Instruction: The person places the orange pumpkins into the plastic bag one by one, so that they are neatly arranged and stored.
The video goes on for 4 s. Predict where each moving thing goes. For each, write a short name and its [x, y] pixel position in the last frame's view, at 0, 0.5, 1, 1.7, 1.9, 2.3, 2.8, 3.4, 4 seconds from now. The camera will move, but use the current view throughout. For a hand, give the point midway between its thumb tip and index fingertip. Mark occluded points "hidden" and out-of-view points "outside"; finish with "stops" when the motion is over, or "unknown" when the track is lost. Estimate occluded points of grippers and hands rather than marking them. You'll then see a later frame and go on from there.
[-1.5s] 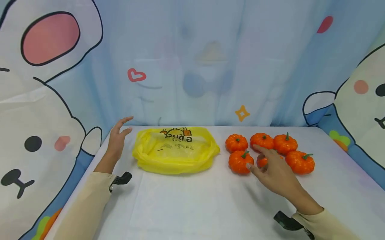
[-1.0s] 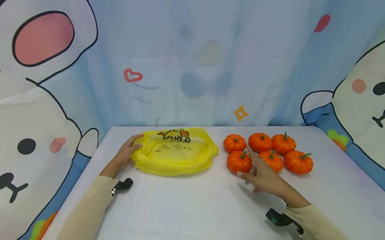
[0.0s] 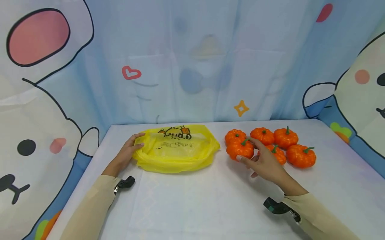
small orange pumpkin: [240, 149] [191, 133] [163, 136] [159, 138] stops
right hand: [250, 146] [201, 130] [176, 133] [173, 135] [172, 135] [182, 126] [237, 119] [246, 133] [245, 130]

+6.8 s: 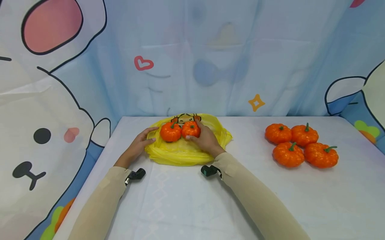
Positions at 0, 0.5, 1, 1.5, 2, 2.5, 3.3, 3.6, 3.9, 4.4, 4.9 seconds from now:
orange pumpkin with green stem: [289, 155] [289, 155] [289, 155] [289, 155] [286, 155] [285, 155] [282, 149] [270, 141] [257, 135] [215, 122] [213, 126]
right hand: [202, 127] [215, 113] [276, 128] [304, 145] [296, 149] [296, 153] [293, 149] [281, 140] [267, 134] [228, 121] [225, 125]

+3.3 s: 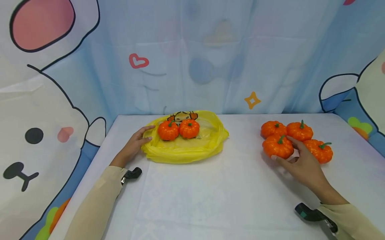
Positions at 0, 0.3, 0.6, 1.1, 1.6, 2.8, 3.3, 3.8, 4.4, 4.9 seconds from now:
orange pumpkin with green stem: [278, 147] [266, 138] [253, 132] [211, 120] [210, 124] [209, 128] stops
right hand: [288, 146] [277, 137] [263, 131] [224, 119] [222, 123] [222, 130] [221, 125] [251, 127] [328, 137] [334, 147]

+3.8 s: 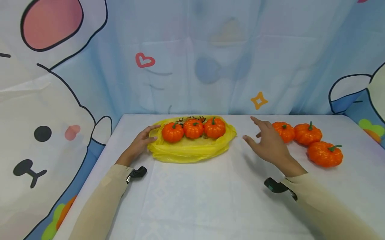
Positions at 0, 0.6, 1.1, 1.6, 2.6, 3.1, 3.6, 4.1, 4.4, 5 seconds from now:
orange pumpkin with green stem: [325, 154] [325, 154] [325, 154] [327, 154] [315, 153] [293, 153] [250, 144] [184, 132] [172, 140] [168, 148]
right hand: [257, 128] [339, 139] [344, 150] [343, 152] [328, 150] [304, 150] [259, 141] [196, 131] [183, 137] [180, 144]

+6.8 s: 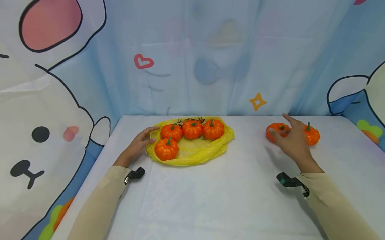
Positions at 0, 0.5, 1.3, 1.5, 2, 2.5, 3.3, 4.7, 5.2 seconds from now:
orange pumpkin with short stem: [278, 133] [278, 133] [273, 133] [273, 133] [272, 133] [272, 133] [255, 127] [188, 142] [191, 144]
right hand: [284, 122] [294, 126] [286, 129] [283, 131] [282, 129] [282, 129] [264, 124] [199, 139] [201, 141]

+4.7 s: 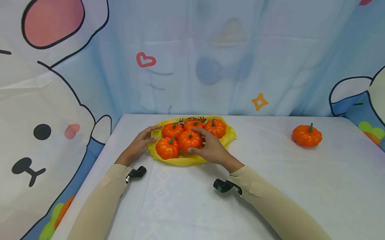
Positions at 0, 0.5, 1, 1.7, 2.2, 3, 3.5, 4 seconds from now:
right hand: [201, 139] [203, 140] [200, 143] [223, 132] [301, 112] [319, 132] [320, 133] [319, 129]

